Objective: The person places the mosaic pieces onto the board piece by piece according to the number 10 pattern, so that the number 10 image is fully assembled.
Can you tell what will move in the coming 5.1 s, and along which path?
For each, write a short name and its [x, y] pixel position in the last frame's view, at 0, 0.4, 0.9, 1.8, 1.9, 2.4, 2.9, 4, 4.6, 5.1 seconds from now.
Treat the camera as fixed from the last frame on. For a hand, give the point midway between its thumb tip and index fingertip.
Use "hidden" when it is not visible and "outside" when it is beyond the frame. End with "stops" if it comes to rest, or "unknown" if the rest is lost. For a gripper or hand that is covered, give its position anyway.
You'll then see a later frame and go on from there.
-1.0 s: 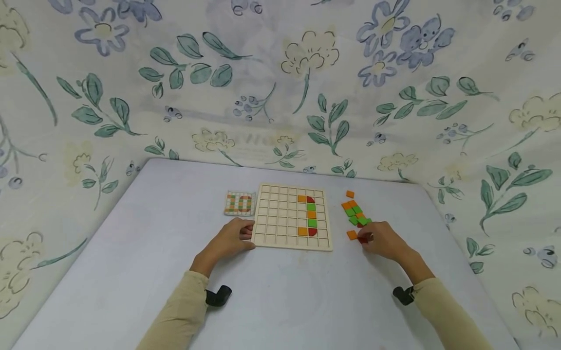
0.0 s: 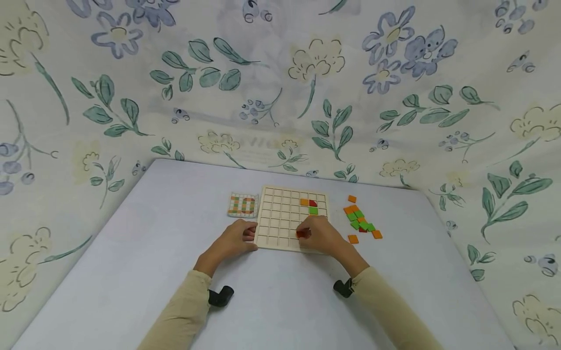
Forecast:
green square tile: [359, 214] [359, 214] [359, 214] [359, 214] [359, 214] hidden hidden [349, 207] [301, 217] [295, 222]
right hand: [284, 234] [278, 233] [276, 232] [279, 231] [284, 229] [327, 210] [338, 211] [330, 207] [283, 218] [276, 222]

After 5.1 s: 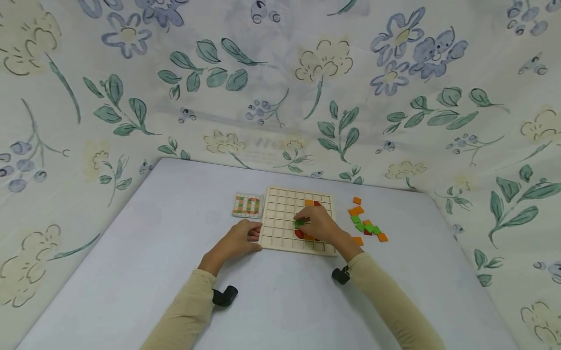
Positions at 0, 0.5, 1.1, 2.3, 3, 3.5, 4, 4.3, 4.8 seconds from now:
right hand: [281, 222] [280, 223] [298, 222] [318, 220] [339, 218] [338, 217] [335, 210] [336, 209] [328, 209]

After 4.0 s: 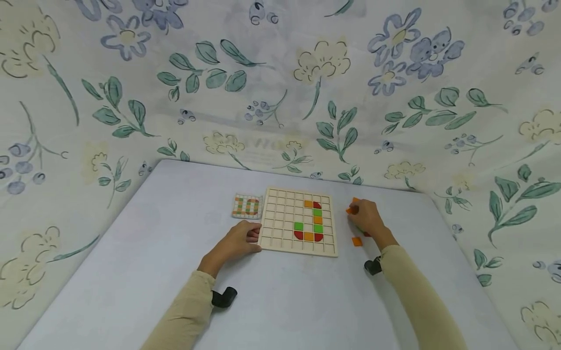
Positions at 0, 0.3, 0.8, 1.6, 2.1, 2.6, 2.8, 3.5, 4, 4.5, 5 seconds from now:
orange square tile: [350, 211] [350, 211] [343, 211] [299, 217] stops
right hand: [335, 211] [335, 210] [327, 209] [282, 216] [282, 215] [280, 217] [280, 217] [315, 203] [339, 216] [337, 216] [330, 215]

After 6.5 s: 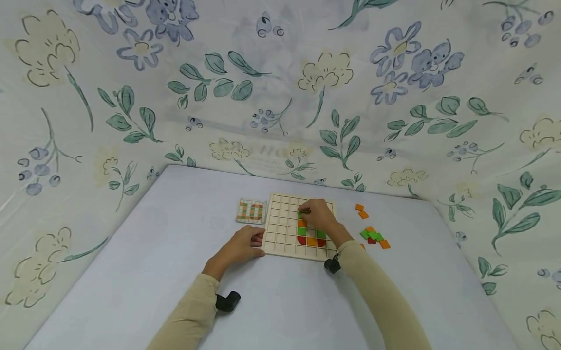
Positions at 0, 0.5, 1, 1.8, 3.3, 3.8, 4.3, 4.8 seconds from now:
red quarter-circle tile: [372, 241] [372, 241] [372, 240] [372, 237] [367, 238] [365, 237] [341, 226] [313, 215]
right hand: [285, 212] [288, 213] [322, 217] [351, 237] [346, 239] [345, 239] [322, 226] [295, 216]

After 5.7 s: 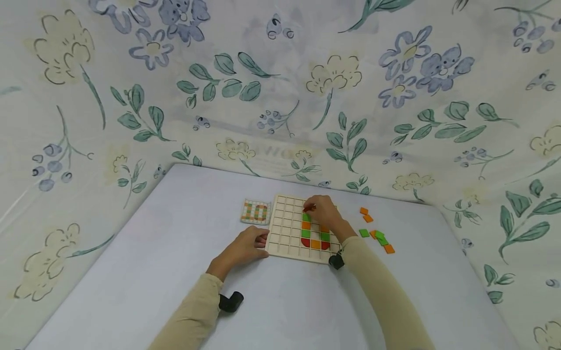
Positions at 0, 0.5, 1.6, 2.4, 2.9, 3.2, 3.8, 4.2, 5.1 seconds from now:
orange square tile: [364, 211] [364, 211] [364, 211] [364, 211] [362, 210] [362, 209] [362, 209] [345, 205] [282, 203]
right hand: [289, 210] [290, 208] [289, 210] [304, 206] [340, 205] [344, 209] [344, 211] [326, 206] [264, 204]

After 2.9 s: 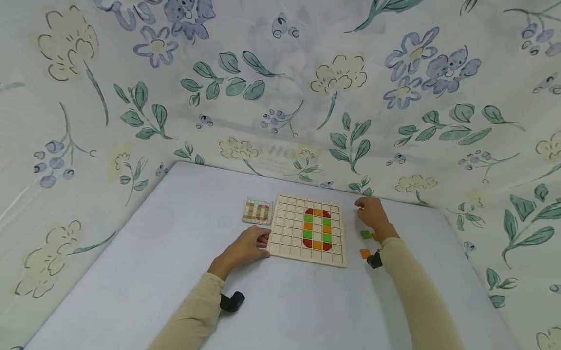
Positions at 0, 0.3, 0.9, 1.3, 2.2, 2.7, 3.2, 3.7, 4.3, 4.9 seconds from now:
orange square tile: [365, 211] [364, 210] [364, 210] [348, 206] [284, 203] stops
right hand: [342, 206] [346, 210] [346, 212] [329, 206] [266, 204] [264, 204] [266, 202] [275, 202] [340, 212] [362, 234]

